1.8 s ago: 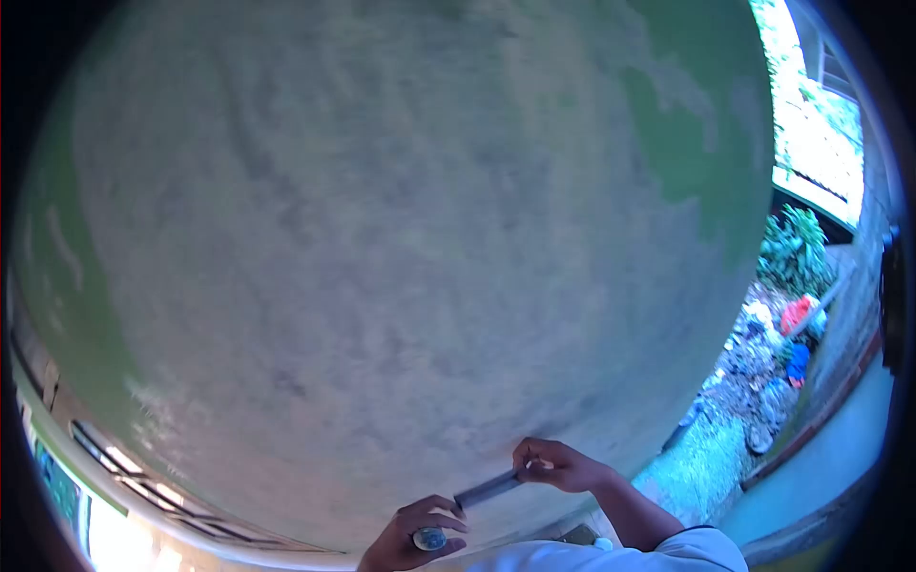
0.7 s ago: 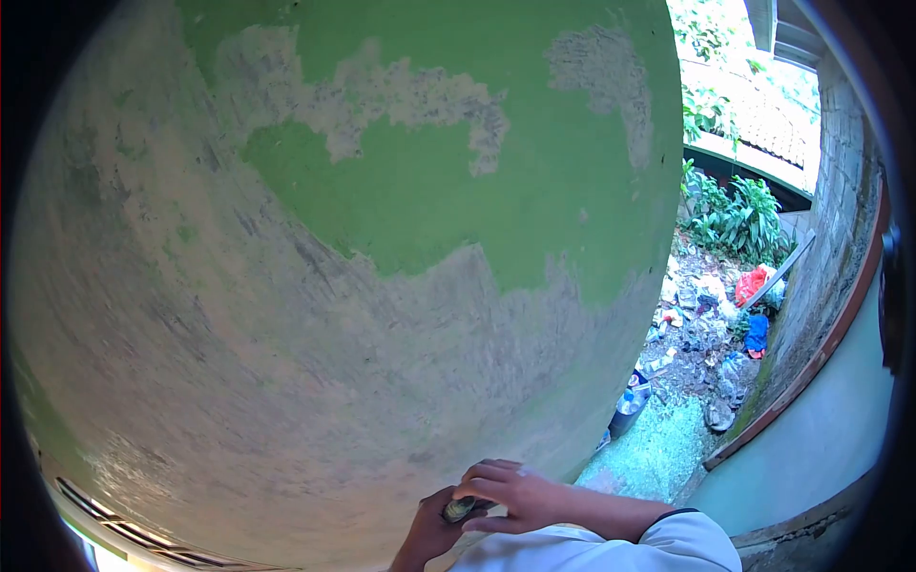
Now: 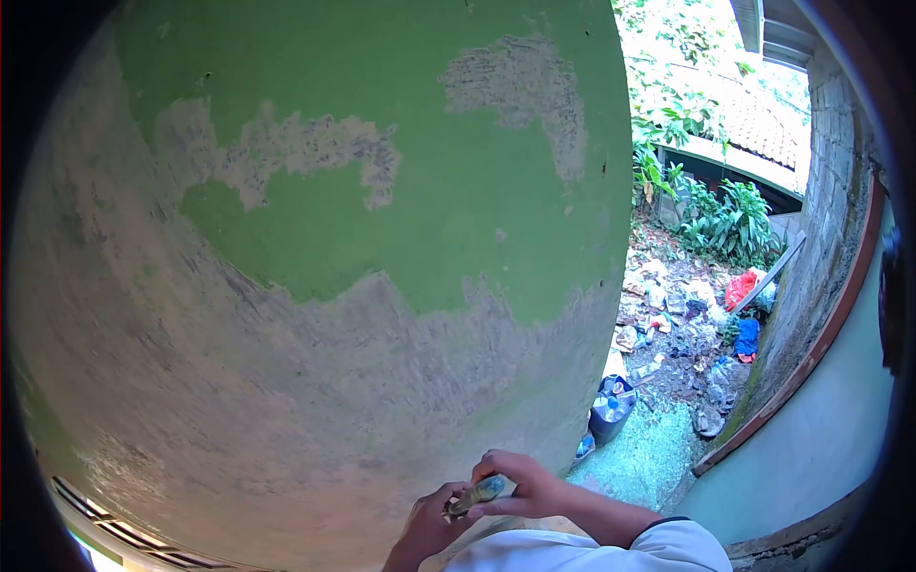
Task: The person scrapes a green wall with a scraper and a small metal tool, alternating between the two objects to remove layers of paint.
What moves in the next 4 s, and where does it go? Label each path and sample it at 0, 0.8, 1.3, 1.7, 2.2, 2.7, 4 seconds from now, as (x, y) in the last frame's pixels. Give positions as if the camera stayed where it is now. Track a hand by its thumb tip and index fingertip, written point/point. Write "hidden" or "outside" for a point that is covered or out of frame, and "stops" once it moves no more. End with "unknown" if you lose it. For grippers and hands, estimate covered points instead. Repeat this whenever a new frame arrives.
green-handled paint scraper: (485, 490) (729, 322) (634, 242) (643, 214) (634, 221) (659, 261) (664, 243)
small flat metal tool: (458, 505) (414, 488) (394, 460) stops
left hand: (481, 513)/(470, 490) (407, 507)/(398, 485) (383, 482)/(374, 464) stops
right hand: (478, 510)/(480, 484) (710, 371)/(734, 323) (591, 247)/(626, 253) (612, 202)/(639, 212) (579, 218)/(613, 224) (618, 285)/(656, 288) (620, 253)/(656, 262)

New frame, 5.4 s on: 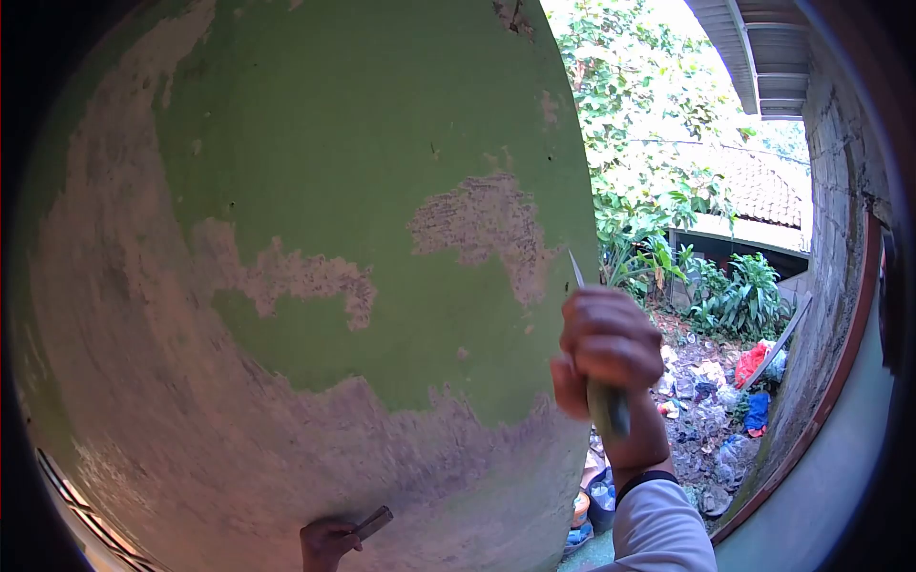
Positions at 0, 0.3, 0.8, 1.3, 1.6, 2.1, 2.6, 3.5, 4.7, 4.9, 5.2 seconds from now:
green-handled paint scraper: (598, 352) (591, 364) (604, 335) (594, 317) (602, 328) (606, 312) (608, 295) (647, 322) (635, 329) (623, 310) (625, 328)
right hand: (559, 348)/(587, 356) (552, 353)/(576, 359) (555, 328)/(581, 337) (553, 301)/(577, 311) (561, 322)/(582, 329) (564, 297)/(588, 307) (573, 263)/(601, 278) (615, 294)/(633, 305) (610, 295)/(633, 299) (588, 300)/(613, 302) (573, 284)/(596, 294)

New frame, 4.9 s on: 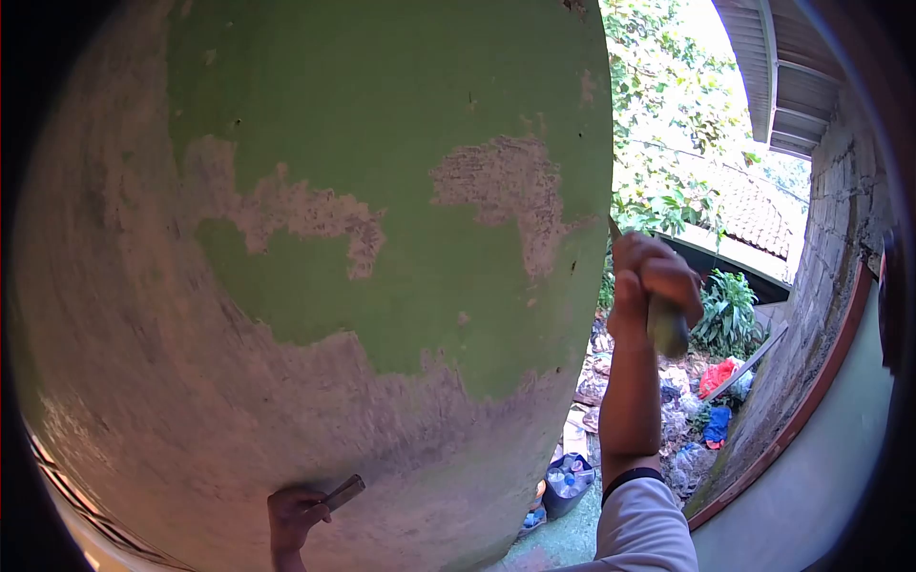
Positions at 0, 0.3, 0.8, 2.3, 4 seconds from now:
green-handled paint scraper: (651, 295) (649, 313) (613, 315) (577, 300) (599, 343)
right hand: (620, 279)/(641, 285) (604, 260)/(623, 275) (570, 308)/(591, 315) (542, 282)/(562, 288) (554, 335)/(584, 344)

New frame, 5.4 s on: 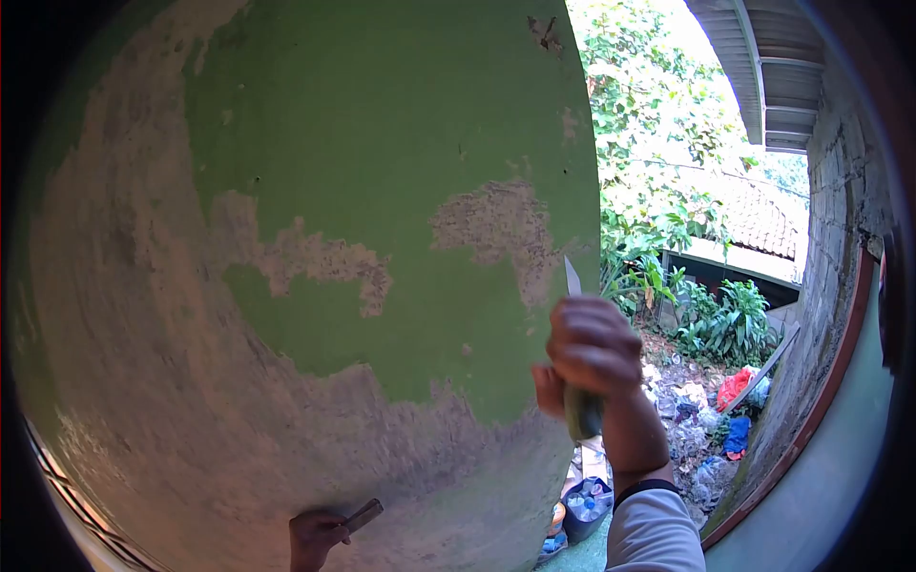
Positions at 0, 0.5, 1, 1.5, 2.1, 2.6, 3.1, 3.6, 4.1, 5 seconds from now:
green-handled paint scraper: (580, 357) (570, 367) (582, 362) (594, 345) (577, 320) (587, 325) (600, 322) (627, 338) (595, 299) (642, 297)
right hand: (546, 338)/(569, 347) (532, 350)/(557, 355) (546, 342)/(568, 347) (555, 320)/(575, 327) (541, 312)/(566, 324) (558, 308)/(577, 319) (564, 297)/(587, 306) (590, 313)/(611, 321) (565, 295)/(586, 299) (609, 271)/(628, 273)

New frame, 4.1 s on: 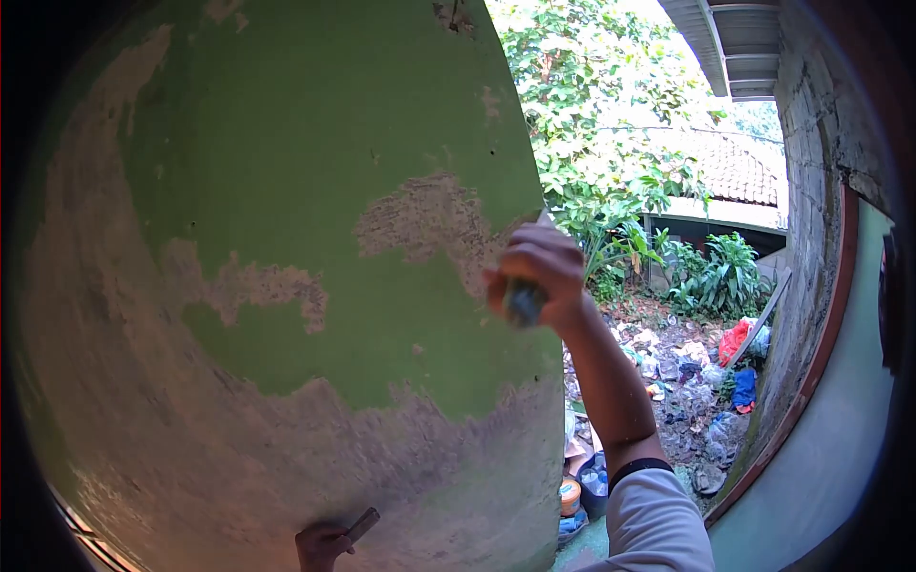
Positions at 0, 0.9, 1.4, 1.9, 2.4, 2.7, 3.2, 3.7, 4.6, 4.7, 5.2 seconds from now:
green-handled paint scraper: (528, 282) (571, 274) (568, 242) (584, 253) (585, 229) (583, 258) (572, 229) (494, 536) outside outside outside
small flat metal tool: (359, 528) (359, 531) (359, 527) (359, 527) (360, 527) (357, 527) (360, 530) (363, 539) (366, 545) stops
right hand: (496, 283)/(517, 284) (527, 251)/(554, 249) (540, 230)/(552, 232) (555, 233)/(572, 233) (561, 217)/(569, 216) (555, 237)/(568, 238) (549, 224)/(558, 231) (481, 543)/(495, 540) outside outside outside

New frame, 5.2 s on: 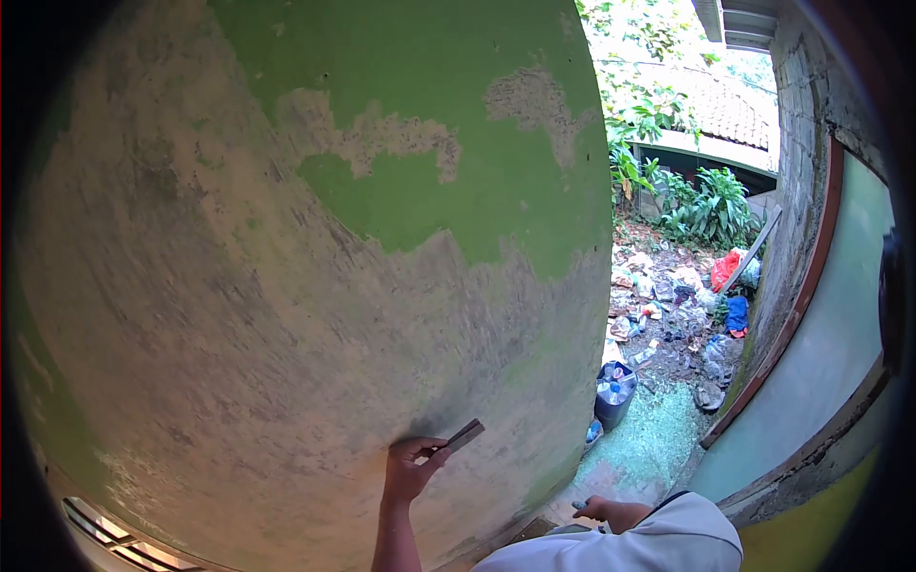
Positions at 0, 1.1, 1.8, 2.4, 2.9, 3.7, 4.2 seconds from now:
green-handled paint scraper: (581, 506) (687, 235) (658, 108) (659, 110) (658, 113) (640, 115) (670, 121)
small flat metal tool: (459, 439) (460, 434) (459, 437) (455, 470) (456, 484) (455, 503) (455, 509)
left hand: (448, 453)/(444, 444) (448, 449)/(443, 441) (447, 453)/(442, 445) (445, 485)/(442, 478) (447, 499)/(444, 490) (449, 517)/(445, 508) (450, 522)/(446, 513)
right hand: (571, 516)/(586, 515) (715, 204)/(708, 221) (691, 84)/(686, 103) (696, 91)/(691, 108) (694, 93)/(689, 111) (678, 94)/(674, 111) (699, 103)/(692, 119)

